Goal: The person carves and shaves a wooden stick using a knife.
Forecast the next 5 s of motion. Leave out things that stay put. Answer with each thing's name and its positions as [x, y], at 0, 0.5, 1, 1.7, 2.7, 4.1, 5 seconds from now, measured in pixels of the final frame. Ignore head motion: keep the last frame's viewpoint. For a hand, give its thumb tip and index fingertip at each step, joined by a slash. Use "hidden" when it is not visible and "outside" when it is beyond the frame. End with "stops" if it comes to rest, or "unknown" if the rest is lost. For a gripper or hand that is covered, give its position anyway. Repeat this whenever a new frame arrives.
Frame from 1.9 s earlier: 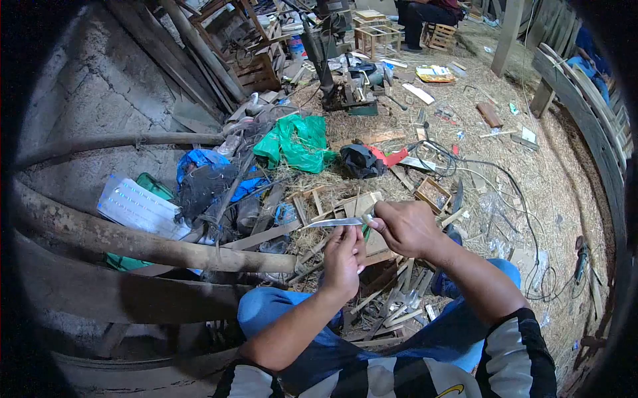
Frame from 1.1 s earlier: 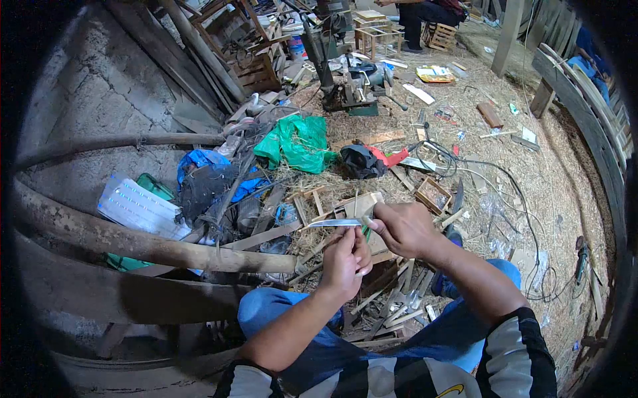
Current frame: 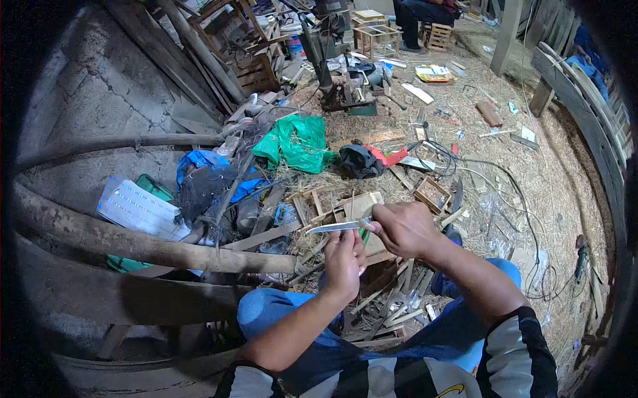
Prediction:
steel-bladed knife: [347, 226] [364, 189] [359, 205] [375, 191] [404, 187] [396, 160] [389, 164]
thin wooden stick: [352, 216] [349, 217] [352, 217] [343, 221] [370, 237] [356, 218] [349, 213]
left hand: [345, 223]/[356, 234] [343, 224]/[353, 237] [344, 222]/[353, 237] [324, 209]/[334, 212] [363, 231]/[376, 243] [344, 225]/[356, 246] [340, 223]/[350, 243]
right hand: [371, 224]/[384, 219] [388, 194]/[400, 194] [381, 206]/[393, 201] [367, 214]/[365, 228] [390, 199]/[396, 195] [415, 172]/[419, 172] [407, 174]/[413, 177]

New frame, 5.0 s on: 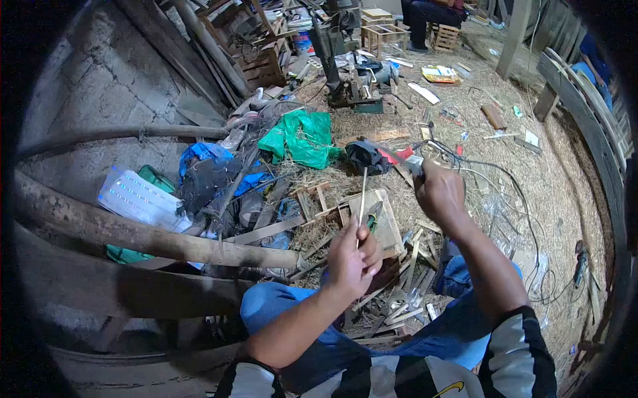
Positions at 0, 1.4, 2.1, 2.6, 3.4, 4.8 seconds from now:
steel-bladed knife: [401, 160] [358, 225] [400, 155] [388, 182] [392, 161] [364, 213]
thin wooden stick: [361, 207] [368, 207] [383, 224] [381, 208] [379, 211] [373, 198]
left hand: [352, 216]/[361, 236] [356, 215]/[364, 236] [374, 221]/[382, 242] [379, 222]/[389, 234] [376, 225]/[387, 233] [369, 220]/[382, 224]
right hand: [417, 171]/[423, 173] [385, 217]/[393, 215] [390, 179]/[393, 193] [405, 187]/[410, 188] [418, 177]/[423, 180] [392, 217]/[403, 213]

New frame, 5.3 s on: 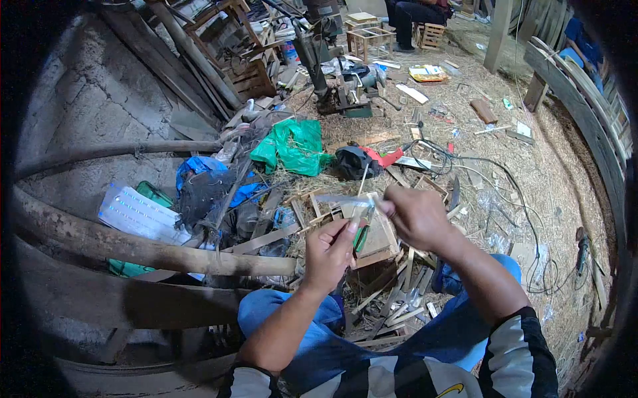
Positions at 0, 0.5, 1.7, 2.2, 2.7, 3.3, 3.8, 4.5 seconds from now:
steel-bladed knife: [357, 201] [358, 200] [353, 213] [348, 219] [367, 182] [379, 168] [345, 218] [392, 153]
right hand: [383, 206]/[394, 203] [383, 202]/[395, 198] [376, 215]/[390, 210] [373, 218]/[387, 212] [391, 189]/[400, 187] [400, 178]/[410, 179] [372, 219]/[384, 212] [408, 165]/[415, 165]

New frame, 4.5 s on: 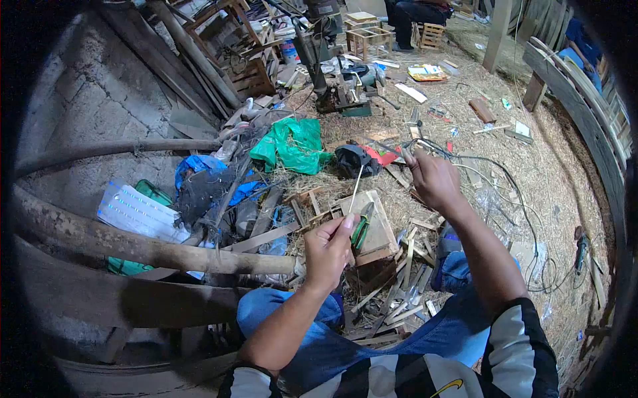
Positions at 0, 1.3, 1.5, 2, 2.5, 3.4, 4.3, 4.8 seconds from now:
steel-bladed knife: [393, 150] [350, 216] [374, 168] [359, 205] [351, 216] [348, 218] [354, 206] [365, 192]
right hand: [408, 162]/[415, 163] [373, 217]/[384, 211] [393, 176]/[404, 177] [378, 209]/[389, 205] [376, 217]/[385, 215] [374, 220]/[384, 216] [377, 211]/[387, 207] [387, 195]/[396, 191]

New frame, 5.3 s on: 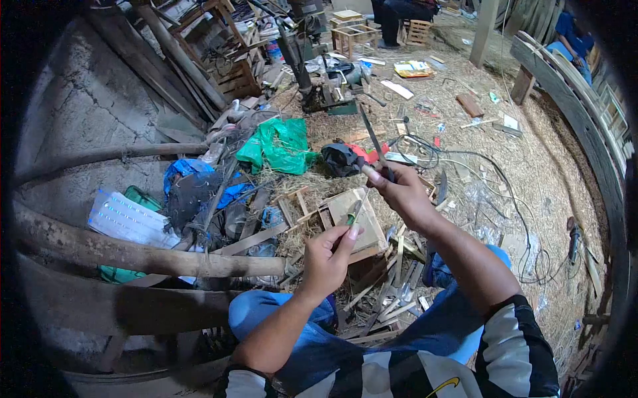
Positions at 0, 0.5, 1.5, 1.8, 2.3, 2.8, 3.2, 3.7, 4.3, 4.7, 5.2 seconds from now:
steel-bladed knife: [376, 146] [349, 183] [325, 226] [353, 164] [344, 184] [326, 222] [348, 176] [341, 194] [327, 219] [354, 168] [352, 171]
thin wooden stick: [357, 212] [336, 210] [333, 211] [334, 214] [334, 211] [335, 212] [333, 214] [331, 216] [335, 215] [340, 216] [348, 225]
left hand: [353, 229]/[360, 227] [328, 219]/[340, 231] [324, 222]/[331, 247] [323, 221]/[330, 249] [327, 222]/[330, 252] [328, 222]/[334, 250] [325, 222]/[332, 249] [322, 221]/[332, 247] [327, 223]/[337, 246] [332, 226]/[339, 254] [340, 232]/[344, 262]
right hand: [369, 171]/[371, 187] [363, 191]/[368, 190] [351, 222]/[363, 214] [375, 172]/[387, 170] [365, 189]/[378, 185] [352, 220]/[364, 212] [371, 182]/[383, 180] [361, 196]/[376, 192] [350, 219]/[362, 212] [375, 176]/[384, 175] [372, 177]/[386, 180]

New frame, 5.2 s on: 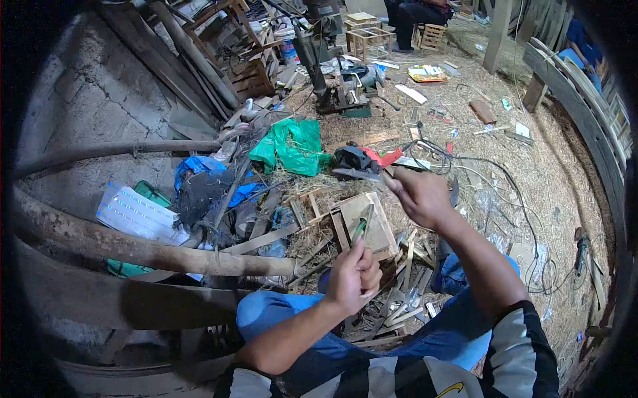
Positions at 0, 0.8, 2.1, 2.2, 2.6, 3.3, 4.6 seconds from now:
steel-bladed knife: [369, 176] [368, 180] [347, 217] [343, 224] [371, 174] [354, 208] [357, 198]
thin wooden stick: [364, 230] [357, 223] [349, 215] [351, 216] [352, 220] stops
left hand: [356, 237]/[359, 267] [350, 230]/[356, 261] [342, 229]/[353, 243] stops
right hand: [389, 183]/[402, 186] [387, 186]/[402, 187] [371, 221]/[385, 215] [368, 227]/[382, 221] [393, 182]/[405, 187] [376, 213]/[388, 208] [379, 204]/[390, 203]

